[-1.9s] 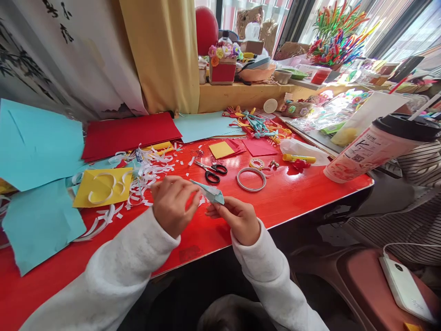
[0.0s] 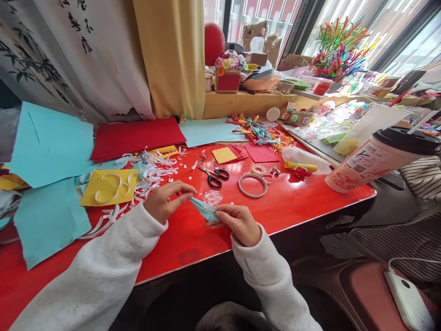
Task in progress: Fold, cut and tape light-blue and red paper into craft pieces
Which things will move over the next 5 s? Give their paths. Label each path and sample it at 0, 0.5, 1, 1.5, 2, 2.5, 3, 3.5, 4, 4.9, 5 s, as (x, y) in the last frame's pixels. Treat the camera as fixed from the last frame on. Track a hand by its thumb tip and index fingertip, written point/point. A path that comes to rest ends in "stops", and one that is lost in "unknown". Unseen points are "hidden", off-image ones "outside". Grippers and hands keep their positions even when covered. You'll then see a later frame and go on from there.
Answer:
left hand: (193, 196)/(196, 194) (202, 200)/(203, 197) (207, 206)/(213, 202) (209, 206)/(212, 204) (208, 206)/(211, 204) (209, 205)/(211, 204) (209, 206)/(211, 204) (209, 206)/(212, 204) stops

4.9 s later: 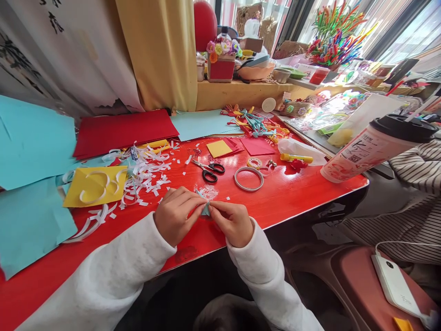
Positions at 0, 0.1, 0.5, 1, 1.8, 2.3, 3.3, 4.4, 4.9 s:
folded light-blue paper piece: (205, 209) (205, 208) (204, 208) (205, 209) (204, 209) (204, 209) (203, 195) (288, 190) (289, 183)
left hand: (203, 205)/(208, 202) (203, 206)/(208, 202) (202, 204)/(207, 202) (202, 205)/(206, 202) (203, 206)/(204, 205) (201, 207)/(205, 205) (150, 184)/(150, 180) (233, 187)/(237, 181) (237, 145)/(234, 151)
right hand: (211, 208)/(200, 202) (211, 208)/(200, 202) (210, 209)/(201, 204) (210, 211)/(200, 205) (209, 211)/(200, 207) (209, 212)/(201, 207) (216, 206)/(211, 204) (297, 190)/(294, 186) (296, 182)/(296, 182)

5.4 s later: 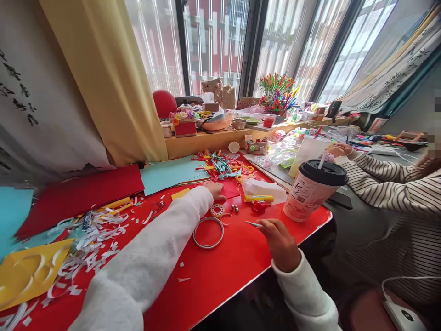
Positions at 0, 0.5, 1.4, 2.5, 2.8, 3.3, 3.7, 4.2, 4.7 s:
folded light-blue paper piece: (256, 225) (245, 237) (258, 240) (260, 242) stops
red paper square: (229, 188) (225, 185) (216, 175) (127, 224) (129, 235) (130, 231) (128, 250) (132, 253) (139, 232)
left hand: (226, 198)/(225, 189) (218, 188)/(218, 187) (208, 174)/(209, 173) unknown
right hand: (260, 228)/(258, 221) (252, 252)/(243, 239) (259, 265)/(246, 233) (141, 228)/(144, 225) (139, 230)/(150, 233) (136, 234)/(135, 231) (141, 221)/(131, 231) (137, 237)/(134, 232) (137, 238)/(141, 237)

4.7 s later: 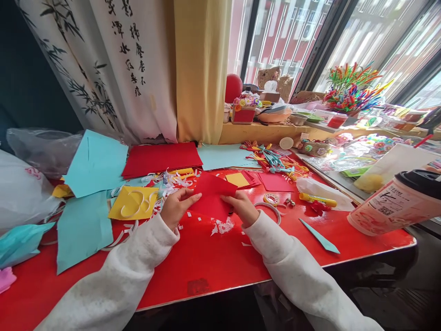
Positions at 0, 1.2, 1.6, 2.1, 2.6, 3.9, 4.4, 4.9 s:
red paper square: (211, 196) (215, 204) (215, 205) (210, 203) (209, 203) (211, 196) (216, 203) (220, 207)
left hand: (201, 196)/(196, 193) (213, 212)/(210, 202) (216, 217)/(212, 198) (206, 201)/(203, 199) (203, 199)/(199, 196) (198, 198)/(200, 187) (203, 202)/(209, 193) (206, 212)/(220, 207)
right hand: (219, 198)/(218, 199) (220, 196)/(221, 196) (220, 197)/(222, 198) (221, 198)/(219, 193) (221, 200)/(216, 188) (226, 189)/(219, 193) (219, 201)/(212, 210) (221, 195)/(214, 199)

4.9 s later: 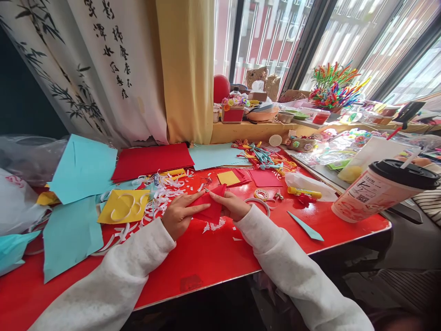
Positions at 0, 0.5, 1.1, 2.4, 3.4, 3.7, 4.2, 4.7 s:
red paper square: (209, 204) (201, 195) (202, 192) (206, 208) (207, 215) (208, 213) (207, 213) (211, 226)
left hand: (196, 210)/(210, 205) (191, 197)/(193, 194) (179, 187)/(186, 177) (199, 201)/(197, 190) (201, 201)/(198, 206) (198, 199)/(197, 203) (200, 200)/(198, 206) (204, 207)/(203, 214)
right hand: (211, 193)/(205, 197) (209, 202)/(207, 198) (211, 195)/(211, 197) (207, 198)/(208, 201) (208, 198)/(212, 201) (208, 198)/(212, 201) (208, 198)/(213, 201) (202, 200)/(201, 202)

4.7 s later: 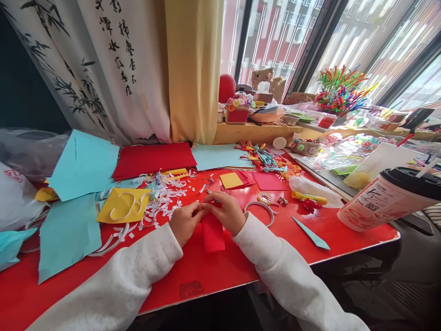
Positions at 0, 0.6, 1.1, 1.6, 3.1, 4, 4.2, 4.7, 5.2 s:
red paper square: (213, 230) (225, 202) (208, 227) (199, 234) (206, 210) (200, 193) (201, 192) (202, 193) (199, 205)
left hand: (206, 210)/(205, 216) (211, 212)/(207, 221) (205, 207)/(203, 199) (205, 210)/(202, 211) (208, 207)/(206, 209) (202, 203)/(191, 211) (201, 202)/(192, 211) (198, 200)/(194, 208) (198, 202)/(194, 205)
right hand: (205, 203)/(203, 204) (236, 177)/(233, 179) (208, 196)/(209, 201) (202, 205)/(205, 208) (213, 191)/(213, 193) (203, 208)/(208, 215) (204, 208)/(208, 214) (205, 209)/(208, 215) (207, 206)/(209, 209)

